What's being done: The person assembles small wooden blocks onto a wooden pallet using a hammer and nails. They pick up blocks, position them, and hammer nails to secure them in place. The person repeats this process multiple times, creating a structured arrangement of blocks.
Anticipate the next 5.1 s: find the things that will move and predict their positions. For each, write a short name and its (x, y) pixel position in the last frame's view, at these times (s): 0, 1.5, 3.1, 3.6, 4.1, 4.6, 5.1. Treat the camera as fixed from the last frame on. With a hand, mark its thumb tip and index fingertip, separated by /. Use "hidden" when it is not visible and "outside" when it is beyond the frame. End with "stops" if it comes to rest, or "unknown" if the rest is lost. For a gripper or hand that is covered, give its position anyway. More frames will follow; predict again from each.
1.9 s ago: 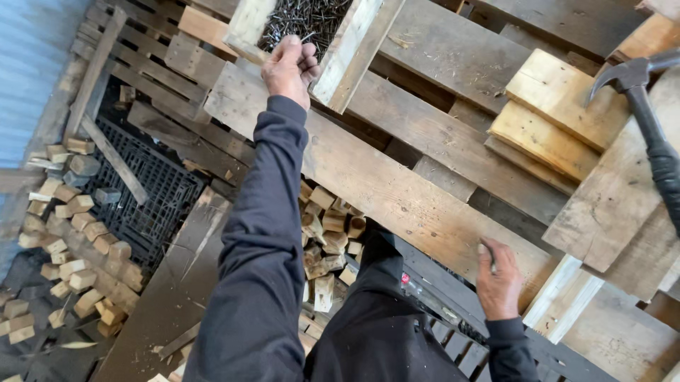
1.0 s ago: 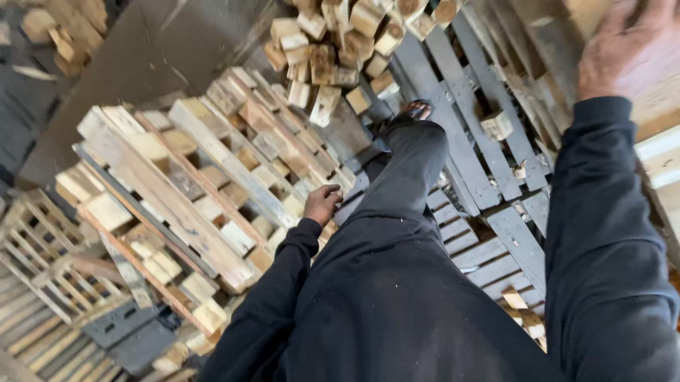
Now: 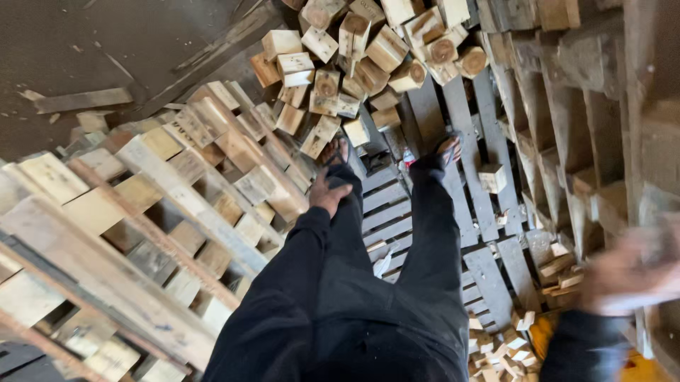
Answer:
tan wooden block: (408, 75) (422, 110) hidden hidden hidden hidden hidden
ring-grained wooden block: (441, 53) (450, 110) hidden hidden hidden hidden hidden
pale wooden block with nail holes: hidden hidden hidden hidden (311, 142) (322, 143) (342, 188)
knotty wooden block: hidden hidden hidden hidden (329, 129) (334, 135) (383, 165)
left hand: (351, 186)/(328, 168) (408, 103)/(368, 82) unknown

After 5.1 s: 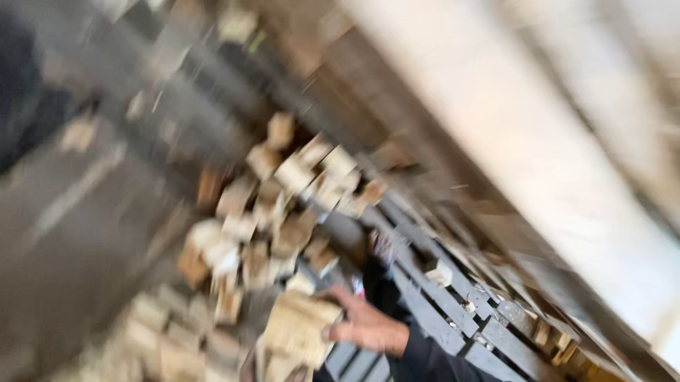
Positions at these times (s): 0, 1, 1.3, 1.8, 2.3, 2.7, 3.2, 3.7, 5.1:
pale wooden block with nail holes: (278, 361) outside outside outside outside outside hidden hidden hidden
knotty wooden block: (303, 327) outside outside outside outside outside hidden hidden hidden
left hand: (299, 335)/(273, 317) outside outside outside outside outside (322, 283)/(302, 280) (239, 299)/(208, 283) (402, 326)/(409, 258)
right hand: (330, 330)/(320, 293) outside outside outside outside outside (368, 331)/(359, 324) (270, 276)/(276, 242) (546, 373)/(620, 327)

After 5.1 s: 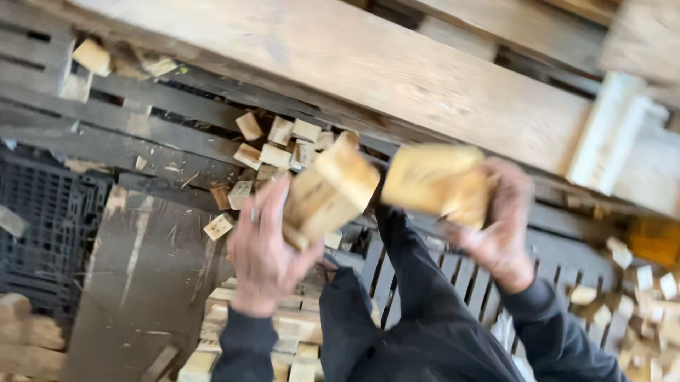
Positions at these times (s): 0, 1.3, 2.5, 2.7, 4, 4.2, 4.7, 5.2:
yellow wooden block with knot: (329, 194) (375, 66) (399, 74) (404, 74) (391, 85) stops
light yellow wooden block: (414, 178) (441, 93) (461, 85) (461, 85) (461, 103) (476, 93) (466, 119) (466, 121)
stamped wooden block with dark knot: (465, 194) (503, 103) (545, 94) (545, 94) (540, 101) (566, 122) (544, 122) (554, 101)
left hand: (323, 235)/(283, 189) (419, 128)/(439, 63) (392, 38)/(375, 48) (394, 35)/(379, 46) (441, 140)/(450, 79) (441, 133)/(466, 97) (440, 155)/(473, 90) (439, 155)/(475, 94)
right hand: (439, 225)/(485, 167) (482, 152)/(527, 117) (457, 123)/(475, 72) (467, 68)/(465, 60) (510, 152)/(522, 82) (522, 166)/(544, 104) (501, 161)/(516, 104) (508, 156)/(548, 99)

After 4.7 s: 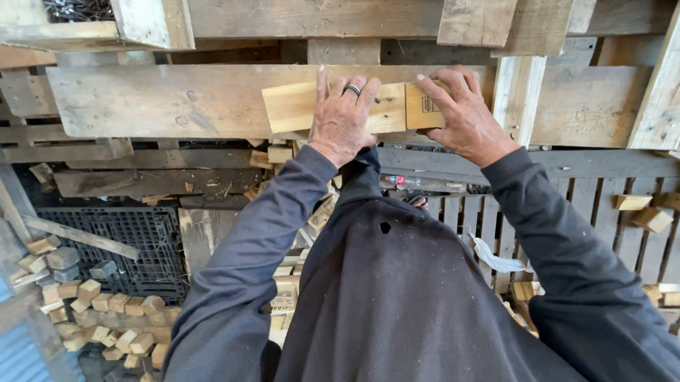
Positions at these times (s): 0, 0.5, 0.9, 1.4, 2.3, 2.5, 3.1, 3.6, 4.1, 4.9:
yellow wooden block with knot: (292, 107) (292, 107) (292, 107) (298, 106) (331, 107) (329, 105) (305, 108) (305, 108) (319, 105) (282, 109)
light yellow wooden block: (377, 108) (377, 111) (383, 112) (378, 105) (378, 105) (378, 105) (378, 105) (473, 118) (478, 112) (478, 112)
stamped wooden block with dark knot: (430, 105) (432, 83) (432, 103) (430, 101) (435, 97) (435, 97) (595, 113) (605, 115) (624, 121) (624, 121)
left hand: (374, 141)/(377, 78) (372, 142)/(378, 82) (381, 148)/(386, 84) (307, 149)/(274, 69) (336, 133)/(320, 82) (336, 137)/(319, 72) (394, 132)/(393, 75) (477, 142)/(501, 76) (335, 134)/(331, 78) (467, 11)/(460, 7)
right hand: (431, 132)/(421, 79) (436, 126)/(448, 66) (461, 122)/(438, 83) (446, 126)/(438, 79) (448, 122)/(435, 84) (457, 118)/(433, 79) (598, 144)/(626, 87) (626, 145)/(641, 96) unknown

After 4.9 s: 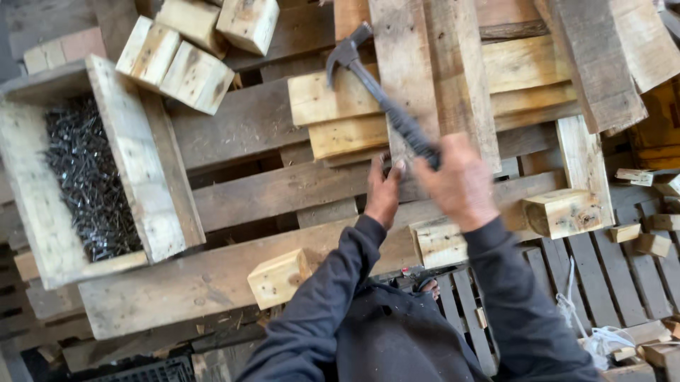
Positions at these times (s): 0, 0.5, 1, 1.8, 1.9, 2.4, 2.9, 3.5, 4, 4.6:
claw hammer: (382, 101) (331, 97) stops
long reddish wooden plank: (405, 69) (415, 101) (567, 205) (483, 231) (474, 225) (423, 226) (443, 224) (420, 218) (400, 222) (407, 215)
stamped wooden block with dark knot: (561, 212) (561, 212) (561, 212) (561, 212) hidden hidden hidden (519, 213) hidden hidden
left hand: (404, 162)/(399, 155) (402, 184)/(409, 184) (416, 301)/(436, 288) (309, 331)/(379, 267) (346, 298)/(341, 260) (248, 268)/(252, 276) (393, 239)/(348, 219) (534, 227)/(545, 174) (548, 230)/(555, 166) (434, 180)/(418, 152)
right hand: (418, 154)/(435, 144) (439, 174)/(437, 170) outside/(634, 134) (580, 180)/(579, 171) (575, 189)/(574, 181) (528, 230)/(517, 227) (558, 240)/(581, 227) (517, 217)/(542, 176) (531, 212)/(552, 175) (496, 166)/(503, 151)

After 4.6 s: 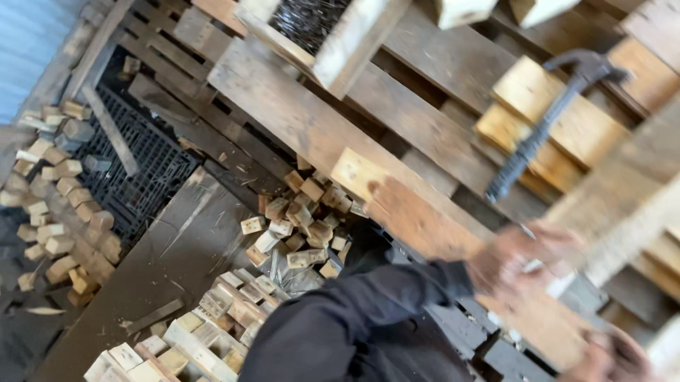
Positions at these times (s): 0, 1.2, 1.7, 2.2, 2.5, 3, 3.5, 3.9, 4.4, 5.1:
claw hammer: (544, 125) (544, 125) (544, 125) (544, 125) (544, 125) (544, 125) (544, 125) (544, 125) (589, 184) outside
handful of nails: hidden hidden hidden (320, 25) (306, 16) (341, 16) (484, 211) (468, 178) (430, 239) outside
left hand: (555, 273)/(572, 243) (259, 19)/(257, 8) outside/(320, 5) outside/(322, 11) outside/(305, 0) outside (501, 193)/(506, 197) (478, 183)/(481, 186) (441, 244)/(443, 246) outside
right hand: (595, 320)/(618, 316) (310, 45)/(307, 36) (320, 15)/(319, 20) outside outside (397, 12)/(395, 11) (526, 210)/(529, 208) (506, 197)/(534, 197) (536, 237)/(556, 222) outside

